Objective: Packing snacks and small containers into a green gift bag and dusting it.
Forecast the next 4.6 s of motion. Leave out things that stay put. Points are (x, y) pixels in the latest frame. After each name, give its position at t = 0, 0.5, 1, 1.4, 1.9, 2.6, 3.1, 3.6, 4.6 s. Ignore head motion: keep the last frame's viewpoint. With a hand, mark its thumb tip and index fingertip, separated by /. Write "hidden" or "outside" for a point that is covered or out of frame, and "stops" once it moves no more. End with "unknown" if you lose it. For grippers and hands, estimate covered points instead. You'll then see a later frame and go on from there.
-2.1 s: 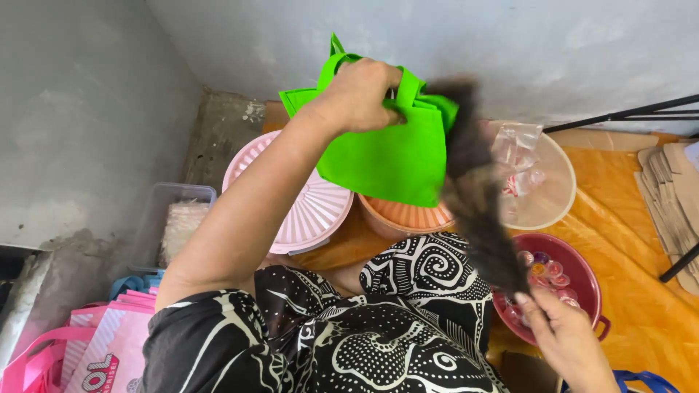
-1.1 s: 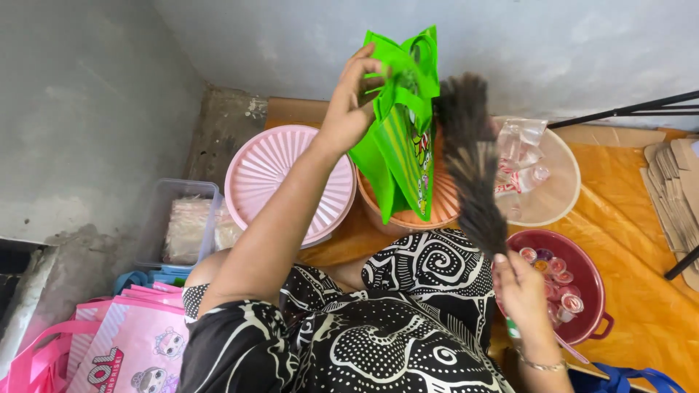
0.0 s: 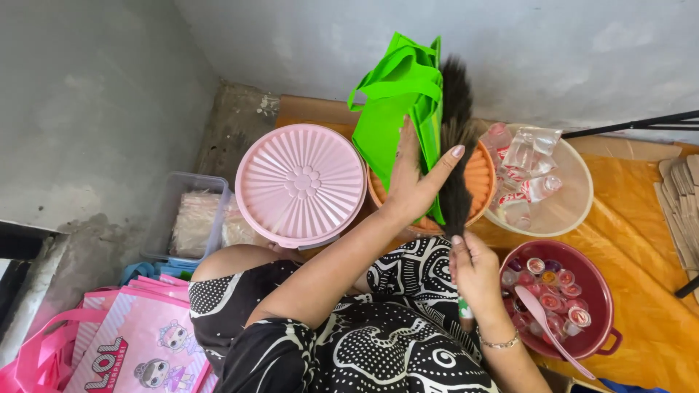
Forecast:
green Keroppi gift bag: (398, 118) (384, 122) (339, 128) (296, 137) (282, 154) (279, 160) (275, 163) (278, 166) (287, 169)
dark feather duster: (455, 180) (432, 146) (451, 158) (406, 176) (392, 173) (471, 128) (475, 133) (470, 127) (522, 173)
left hand: (461, 153)/(421, 115) (398, 124)/(398, 134) (295, 93)/(298, 98) (251, 116)/(245, 98) (233, 125)/(226, 118) (212, 131)/(215, 126) (206, 135)/(208, 131) (209, 139)/(212, 133) (233, 156)/(234, 158)
right hand: (457, 238)/(441, 243) (446, 240)/(438, 222) (466, 229)/(456, 243) (448, 256)/(442, 268) (445, 260)/(432, 252) (466, 232)/(462, 248) (457, 238)/(456, 260) (466, 236)/(463, 256) (521, 235)/(513, 234)

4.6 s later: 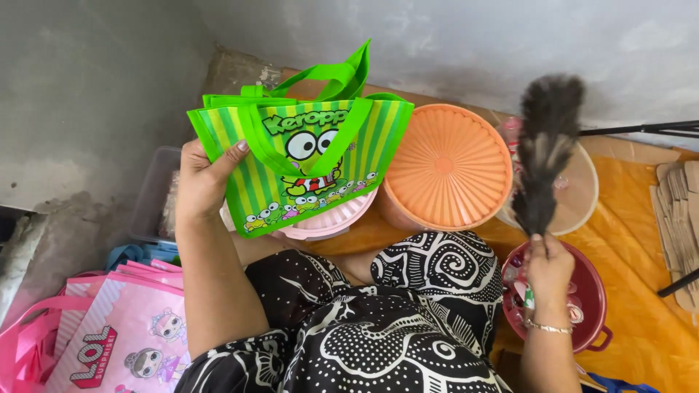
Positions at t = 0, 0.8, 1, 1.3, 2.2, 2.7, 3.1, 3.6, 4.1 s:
green Keroppi gift bag: (306, 158) (308, 165) (309, 165) (308, 163) (329, 177) (330, 195) (337, 202) (325, 227) (328, 204)
dark feather duster: (541, 175) (483, 247) stops
left hand: (248, 141)/(249, 142) (256, 164)/(250, 160) (254, 170)/(250, 166) (250, 171)/(249, 168) (260, 162)/(250, 154) (304, 176)/(296, 155) (315, 153)/(299, 167) (314, 193)/(354, 184) (314, 164)/(346, 143)
right hand: (533, 238)/(525, 235) (478, 193)/(487, 172) (417, 166)/(425, 121) (371, 135)/(366, 57) (412, 136)/(400, 114) (407, 112)/(413, 96) (435, 125)/(436, 132) (415, 96)/(415, 99) (405, 139)/(401, 146)

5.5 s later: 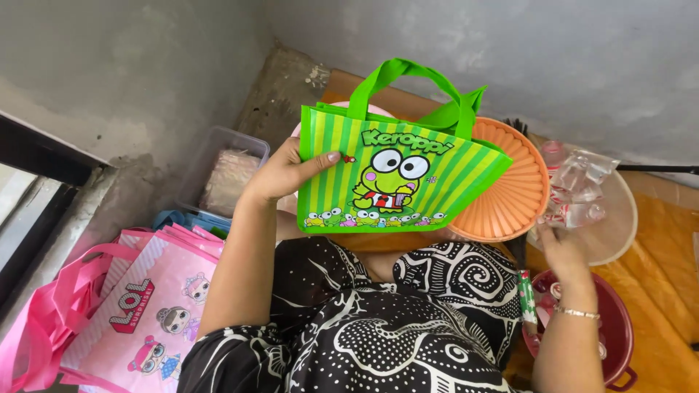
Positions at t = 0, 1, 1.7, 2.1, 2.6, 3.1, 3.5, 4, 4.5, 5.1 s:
green Keroppi gift bag: (393, 172) (361, 126) (347, 130) (327, 123) (319, 117) (318, 130) (329, 127) (327, 128) (332, 123) (339, 123)
dark feather duster: (518, 249) (373, 163) (440, 114) (436, 143) (426, 122) (391, 111) (408, 116) (414, 126) (403, 184) (415, 203)
left hand: (336, 158)/(347, 151) (285, 133)/(301, 136) (286, 114)/(299, 119) (257, 106)/(271, 110) (254, 106)/(264, 105) (267, 112)/(276, 112) (264, 109)/(278, 109) (277, 102)/(292, 106) (299, 77)/(315, 77) (306, 83)/(318, 84)
right hand: (542, 219)/(537, 233) (442, 232)/(437, 216) (448, 217)/(448, 194) (450, 216)/(446, 191) (436, 221)/(434, 198) (427, 221)/(421, 191) (428, 196)/(425, 175) (435, 223)/(432, 201) (493, 268)/(486, 244) (482, 283)/(472, 256)

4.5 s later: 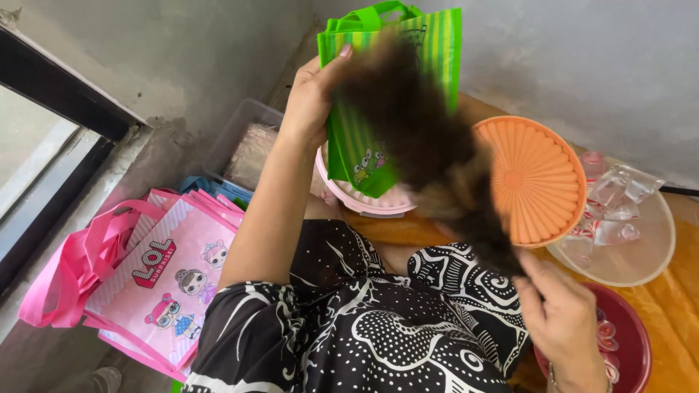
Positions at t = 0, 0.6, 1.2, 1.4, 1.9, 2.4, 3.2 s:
green Keroppi gift bag: (377, 104) (385, 104) (402, 98) (415, 100) (417, 116) (407, 138) (405, 138)
dark feather duster: (442, 175) (450, 197) (610, 181) (565, 242) (577, 115) stops
left hand: (351, 51)/(367, 54) (358, 58)/(368, 60) (353, 103)/(356, 97) (373, 97)/(367, 106) (363, 123)/(367, 113) (359, 170)/(354, 174) (351, 184)/(345, 181)
right hand: (521, 274)/(518, 249) (505, 288)/(498, 259) (589, 247)/(593, 233) (541, 240)/(549, 237) (598, 207)/(602, 197) (473, 116)/(488, 55) (456, 96)/(432, 23)

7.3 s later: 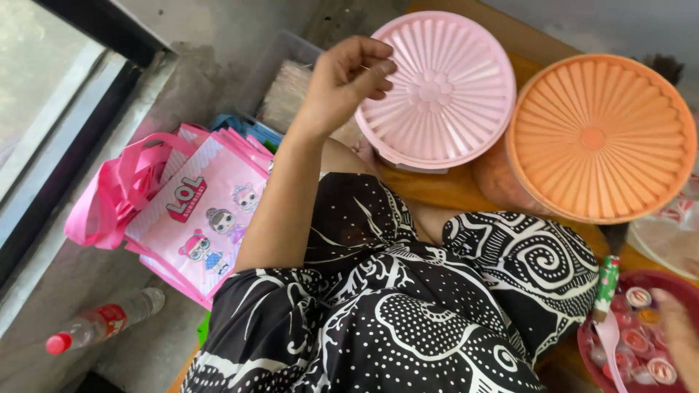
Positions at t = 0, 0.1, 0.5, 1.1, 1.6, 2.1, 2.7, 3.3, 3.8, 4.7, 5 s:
small clear plastic bag: hidden hidden hidden hidden hidden hidden (341, 95) (492, 163) (545, 204) (496, 205) (491, 206)
left hand: (390, 68)/(390, 56) (342, 44)/(341, 39) (347, 186)/(344, 152) (337, 97)/(348, 87) (349, 104)/(362, 101) (358, 122)/(364, 105) (323, 79)/(330, 77) (478, 108)/(482, 111) (518, 220)/(534, 199) (516, 193)/(516, 188) (519, 195)/(511, 189)

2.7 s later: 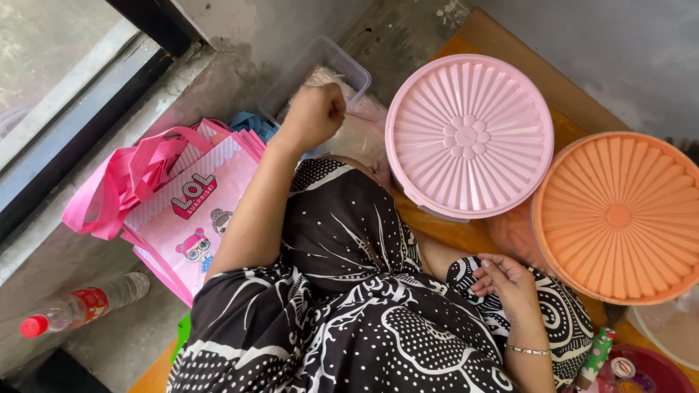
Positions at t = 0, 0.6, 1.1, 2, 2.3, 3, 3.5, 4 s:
small clear plastic bag: (347, 133) (506, 236) (558, 288) (507, 280) (500, 277) (502, 265) (514, 267) (527, 272)
left hand: (330, 115)/(338, 114) (511, 203)/(512, 202) (533, 306)/(548, 281) (526, 267)/(527, 262) (529, 268)/(521, 260) (515, 269)/(499, 259) (506, 282)/(487, 270) (489, 290)/(490, 282)
right hand: (484, 265)/(479, 257) (537, 277)/(531, 269) (615, 280)/(606, 273) (554, 278)/(564, 274) (534, 273)/(542, 270) (544, 274)/(544, 276) (576, 278)/(576, 278) (595, 286)/(595, 284)

